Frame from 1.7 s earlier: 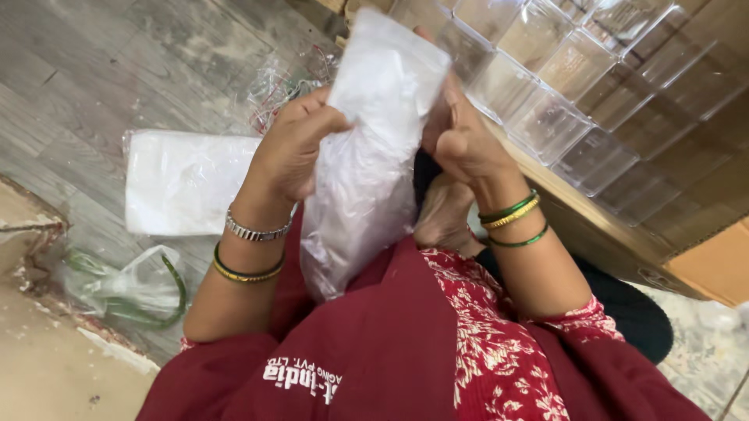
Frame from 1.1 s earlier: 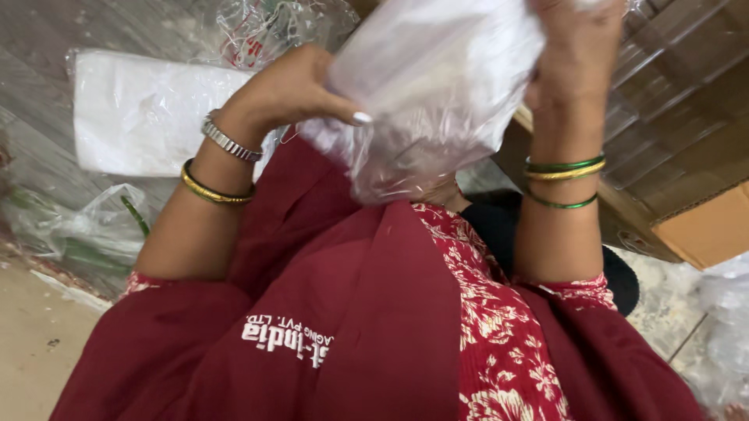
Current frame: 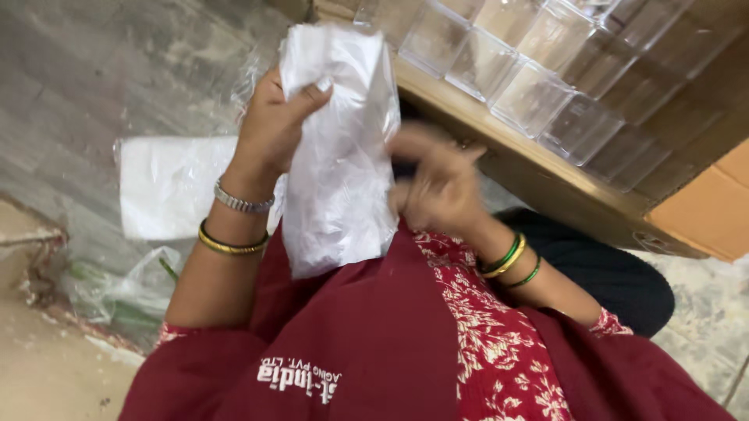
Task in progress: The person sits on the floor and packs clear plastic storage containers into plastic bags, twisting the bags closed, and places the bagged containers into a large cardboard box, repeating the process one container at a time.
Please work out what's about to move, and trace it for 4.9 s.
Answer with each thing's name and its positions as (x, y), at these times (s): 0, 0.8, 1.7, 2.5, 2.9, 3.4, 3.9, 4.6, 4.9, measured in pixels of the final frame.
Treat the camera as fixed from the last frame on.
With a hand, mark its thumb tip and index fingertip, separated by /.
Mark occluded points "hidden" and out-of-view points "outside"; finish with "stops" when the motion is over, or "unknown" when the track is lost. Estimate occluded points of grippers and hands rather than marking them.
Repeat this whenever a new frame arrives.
bundle of plastic bags: (339, 152) (405, 133) (451, 134) (427, 174) (411, 199) (413, 176) (406, 154) (387, 180) (407, 187)
clear plastic container: hidden hidden hidden hidden hidden (547, 92) (505, 94) (461, 116) (482, 185)
clear plastic bag: hidden hidden hidden (468, 115) (459, 189) (506, 164) (497, 104) (445, 116) (475, 194)
left hand: (327, 87)/(331, 63) (398, 141)/(409, 129) (458, 80)/(459, 64) (458, 98)/(448, 75) (455, 116)/(449, 105) (490, 99)/(491, 98) (487, 65)/(481, 57) (455, 83)/(453, 82) (456, 164)/(456, 139)
right hand: (389, 187)/(378, 133) (405, 174)/(413, 155) (456, 167)/(448, 139) (475, 140)/(475, 129) (514, 129)/(519, 123) (615, 116)/(604, 116) (551, 104)/(557, 87) (499, 119)/(499, 105) (536, 158)/(546, 133)

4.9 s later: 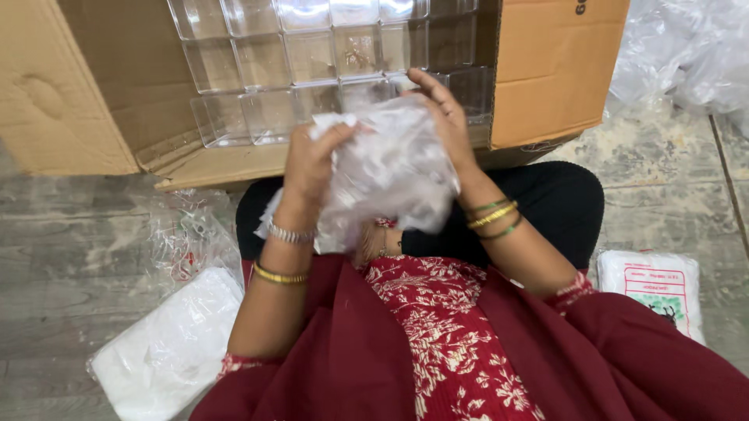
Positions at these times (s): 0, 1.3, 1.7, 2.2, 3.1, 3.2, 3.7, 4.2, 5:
bundle of plastic bags: (331, 199) (422, 212) (408, 213) (395, 200) (364, 167) (372, 165) (383, 182) (393, 199) (391, 169)
cardboard box flap: (556, 70) (556, 70) (556, 70) (730, 93) (617, 52) (699, 42) (593, 62) stops
clear plastic container: (392, 152) (662, 179) (638, 164) (632, 152) stops
clear plastic container: hidden hidden hidden hidden hidden hidden hidden (416, 32) (419, 66)
clear plastic bag: (392, 164) (663, 177) (638, 162) (632, 152) stops
clear plastic bag: hidden hidden hidden hidden hidden hidden (403, 118) (424, 166) (411, 73)
left hand: (354, 151)/(344, 132) (444, 168)/(434, 130) (415, 147)/(415, 133) (386, 135)/(384, 130) (358, 85)/(352, 66) (377, 79)/(363, 53) (372, 84)/(359, 62) (392, 99)/(387, 93) (394, 60)/(390, 54)
right hand: (418, 99)/(411, 76) (702, 184)/(690, 169) (628, 175)/(646, 176) (748, 125)/outside (601, 63)/(635, 37) (611, 48)/(683, 13) (435, 80)/(431, 69) (487, 83)/(472, 102) (462, 64)/(451, 44)

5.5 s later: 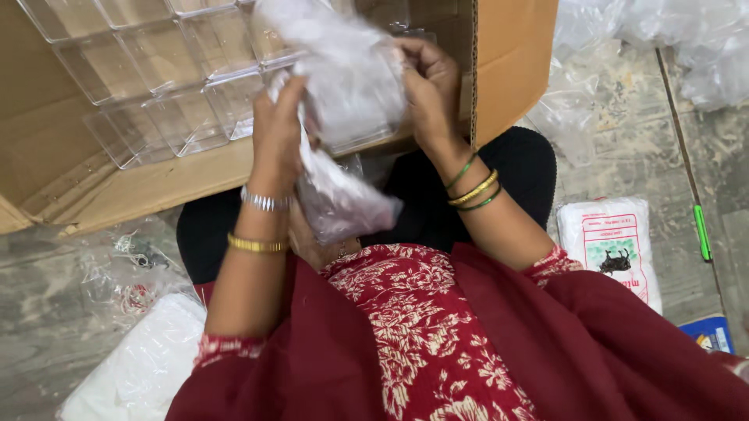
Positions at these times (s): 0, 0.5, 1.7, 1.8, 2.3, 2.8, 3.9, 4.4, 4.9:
bundle of plastic bags: (339, 193) (349, 252) (329, 196) (294, 197) (259, 202) (289, 190) (382, 161) (376, 250) (379, 214)
clear plastic container: (355, 99) (427, 263) (573, 110) (573, 110) (573, 110) (573, 110) (573, 110) (573, 110) hidden
clear plastic container: hidden hidden hidden hidden hidden hidden (412, 45) (419, 168) (596, 133)
clear plastic bag: (345, 76) (422, 253) (573, 110) (573, 110) (573, 110) (573, 110) (573, 110) (573, 110) hidden
clear plastic bag: hidden hidden hidden hidden (287, 157) (323, 161) (408, 75) (414, 170) (599, 122)
left hand: (308, 89)/(304, 80) (390, 168)/(390, 171) (257, 126)/(264, 64) (242, 145)/(211, 78) (221, 146)/(203, 135) (255, 110)/(253, 98) (376, 21)/(371, 26) (363, 145)/(375, 144) (380, 120)/(370, 117)
right hand: (394, 61)/(386, 42) (429, 217)/(412, 204) (325, 129)/(327, 127) (293, 122)/(286, 114) (266, 97)/(271, 89) (333, 70)/(323, 78) (492, 16)/(471, 12) (414, 171)/(380, 155) (637, 145)/(609, 113)

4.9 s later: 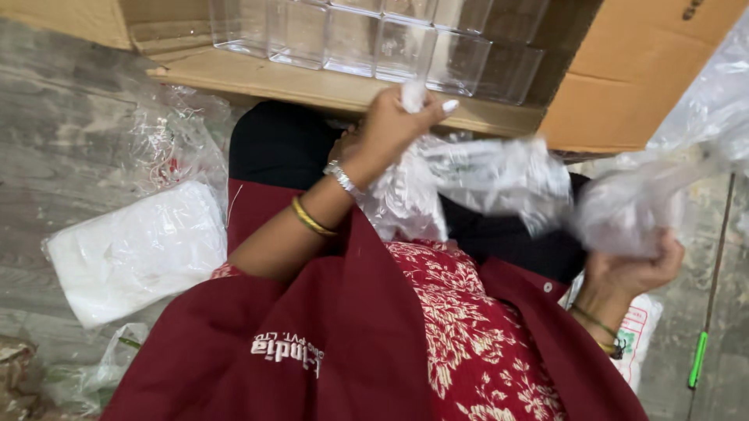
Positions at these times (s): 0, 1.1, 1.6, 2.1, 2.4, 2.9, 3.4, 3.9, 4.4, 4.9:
bundle of plastic bags: (404, 193) (284, 145) (264, 138) (288, 80) (320, 104) (315, 121) (315, 160) (356, 171) (367, 128) (336, 114)
clear plastic container: (630, 213) (634, 191) (634, 191) (634, 191) (634, 191) (634, 191) (634, 191) hidden hidden hidden
clear plastic container: hidden hidden hidden hidden (379, 5) (389, 30) (417, 114) (572, 210) (681, 159) (644, 191)
clear plastic bag: hidden hidden (311, 125) (374, 52) (394, 23) (406, 50) (413, 156) (573, 207) (681, 159) (644, 191)
left hand: (446, 108)/(438, 103) (269, 60)/(263, 2) (239, 49)/(242, 47) outside outside (357, 2)/(343, 6) (371, 61)/(384, 80) (435, 122)/(428, 99) (355, 23)/(363, 8) (309, 27)/outside
right hand: (664, 238)/(651, 199) (326, 147)/(324, 131) (320, 61)/(323, 85) outside (386, 5)/outside outside (403, 81)/(391, 60) (605, 204)/(595, 177) (709, 146)/(713, 148) (351, 76)/(362, 65)

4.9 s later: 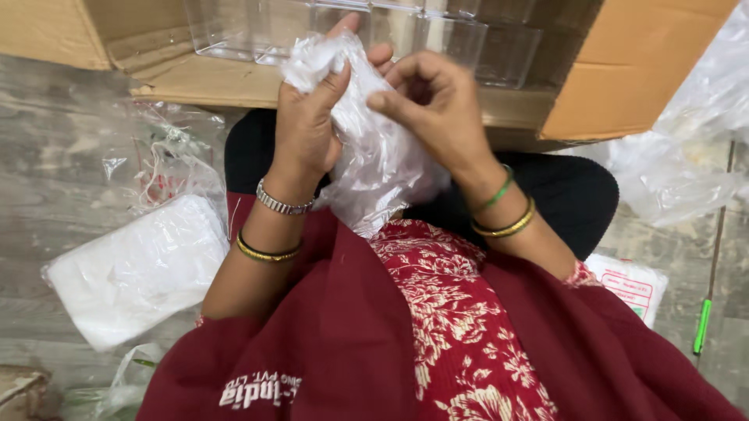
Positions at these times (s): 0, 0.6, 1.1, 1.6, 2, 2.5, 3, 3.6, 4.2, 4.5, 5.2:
bundle of plastic bags: (369, 140) (308, 152) (271, 120) (301, 118) (325, 141) (368, 199) (312, 232) (159, 253) (260, 221) (264, 217) (254, 232)
clear plastic container: hidden hidden hidden (314, 19) (333, 40) (370, 101) (286, 181) (293, 164) (278, 155) (267, 163) (283, 172)
clear plastic bag: hidden (335, 118) (326, 84) (324, 37) (360, 72) (424, 100) (209, 189) (62, 261) (192, 242) (184, 270) (231, 273)
left hand: (344, 63)/(350, 19) (290, 90)/(272, 78) (288, 28)/(289, 17) (281, 17)/(276, 13) (277, 10)/(291, 17) (316, 110)/(324, 79) (221, 175)/(229, 151) (59, 217)/(48, 179) (284, 186)/(273, 154) (281, 191)/(273, 157) (268, 180)/(272, 160)
right hand: (381, 102)/(390, 91) (362, 62)/(367, 55) outside (331, 10)/outside (367, 8)/outside (436, 76)/(417, 54) (310, 148)/(287, 156) (323, 162)/(314, 140) (319, 156)/(313, 115) (314, 173)/(296, 132) (306, 194)/(297, 103)

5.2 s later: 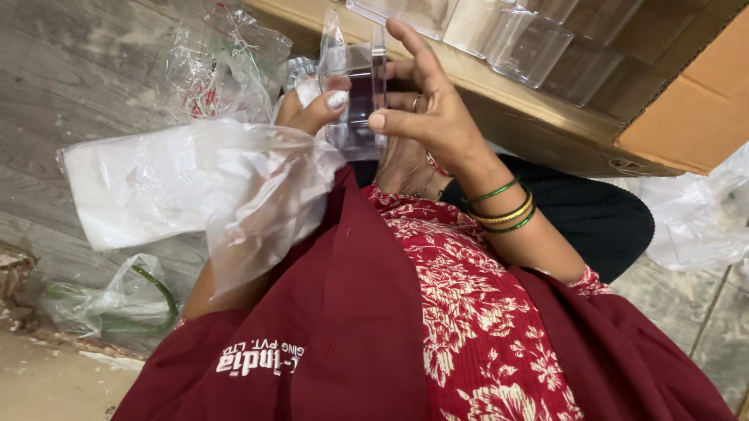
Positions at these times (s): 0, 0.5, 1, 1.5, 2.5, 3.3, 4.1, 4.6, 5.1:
bundle of plastic bags: (298, 158) (298, 163) (243, 167) (283, 165) (317, 197) (374, 210) (418, 122) (439, 99) (380, 94)
clear plastic container: (353, 99) (349, 106) (340, 93) (344, 98) (351, 109) (509, 225) (691, 202) (713, 186) outside
clear plastic bag: (263, 193) (246, 217) (101, 246) (87, 234) (365, 158) (501, 208) (691, 202) (713, 186) outside
left hand: (335, 103)/(336, 89) (329, 106)/(338, 95) (199, 69)/(214, 49) (282, 101)/(293, 75) (298, 77)/(314, 91) (455, 127)/(438, 133) (431, 34)/(439, 22) (451, 8)/outside outside
right hand: (377, 124)/(397, 24) (363, 153)/(368, 51) (326, 133)/(353, 52) (388, 133)/(360, 72) (397, 80)/(389, 71) (494, 202)/(460, 178) (689, 194)/(710, 223) outside outside

